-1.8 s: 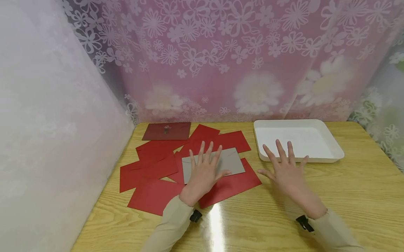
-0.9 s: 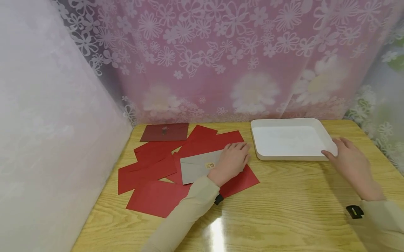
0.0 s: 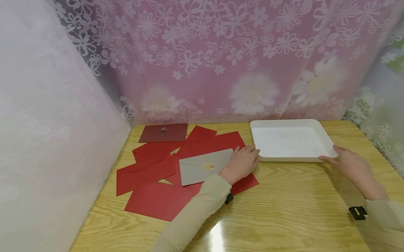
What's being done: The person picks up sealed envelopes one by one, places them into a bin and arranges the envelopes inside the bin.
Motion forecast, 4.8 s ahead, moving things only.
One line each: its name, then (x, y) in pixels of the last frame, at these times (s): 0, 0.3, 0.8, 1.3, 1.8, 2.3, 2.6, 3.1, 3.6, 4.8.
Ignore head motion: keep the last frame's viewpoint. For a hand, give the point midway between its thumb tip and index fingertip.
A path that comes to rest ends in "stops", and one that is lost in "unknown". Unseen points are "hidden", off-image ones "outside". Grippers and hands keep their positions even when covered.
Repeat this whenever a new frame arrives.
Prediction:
white plastic bin: (293, 140) (294, 142) (294, 147) (294, 152) (292, 157) (290, 156) (290, 155) (290, 159) stops
left hand: (263, 155) (263, 157) (263, 163) (262, 171) (259, 178) (258, 177) (258, 178) (256, 181) (256, 182) (249, 172)
right hand: (329, 152) (330, 154) (333, 160) (333, 166) (333, 172) (330, 169) (330, 168) (330, 173) (317, 171) (320, 177)

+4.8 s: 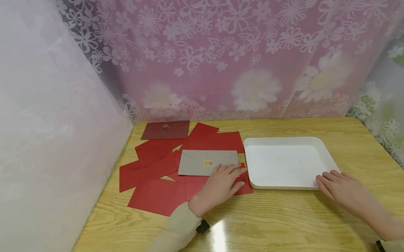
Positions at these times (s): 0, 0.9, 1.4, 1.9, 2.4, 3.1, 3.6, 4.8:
gray envelope with gold seal: (208, 163) (208, 163) (208, 163) (208, 155) (220, 141) (273, 138) (292, 146) (280, 176)
left hand: (248, 175) (199, 157) (197, 160) (196, 146) (204, 134) (252, 126) (273, 134) (261, 162)

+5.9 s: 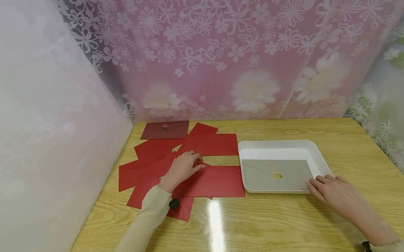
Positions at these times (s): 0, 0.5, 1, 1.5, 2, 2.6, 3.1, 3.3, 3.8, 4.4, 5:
red envelope: (212, 181) (213, 182) (208, 176) (202, 162) (217, 147) (267, 137) (292, 148) (286, 161) (281, 173) stops
left hand: (208, 165) (208, 173) (204, 166) (199, 150) (211, 137) (252, 129) (272, 139) (272, 149) (271, 158) (264, 147) (226, 141)

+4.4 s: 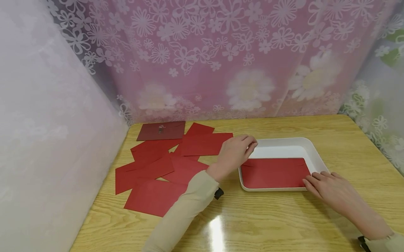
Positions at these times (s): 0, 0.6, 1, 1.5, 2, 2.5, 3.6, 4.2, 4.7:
red envelope: (158, 198) (158, 198) (158, 198) (158, 198) (157, 201) (164, 199) (180, 168) (211, 152) (254, 135)
left hand: (260, 146) (222, 140) (196, 147) (175, 171) (164, 186) (167, 188) (181, 156) (206, 139) (244, 125)

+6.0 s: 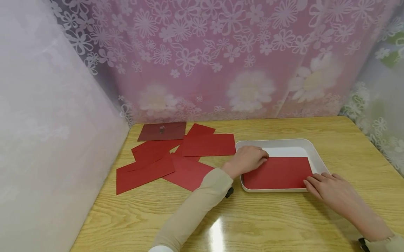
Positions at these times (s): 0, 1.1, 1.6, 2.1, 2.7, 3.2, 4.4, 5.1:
red envelope: (145, 173) (145, 173) (145, 173) (144, 174) (146, 175) (147, 170) (175, 147) (229, 137)
left hand: (271, 158) (216, 140) (179, 146) (151, 159) (147, 169) (143, 161) (175, 135) (222, 124)

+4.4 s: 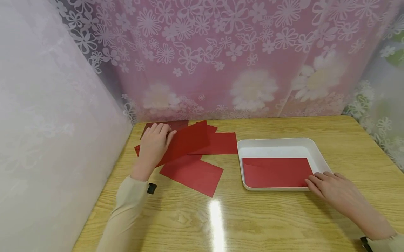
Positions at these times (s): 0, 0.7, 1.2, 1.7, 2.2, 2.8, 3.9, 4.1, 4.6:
red envelope: (177, 144) (230, 135) (278, 139) (280, 160) (280, 171) stops
left hand: (177, 133) (224, 123) (265, 126) (276, 145) (274, 157) (262, 146) (193, 149) (187, 153) (188, 163)

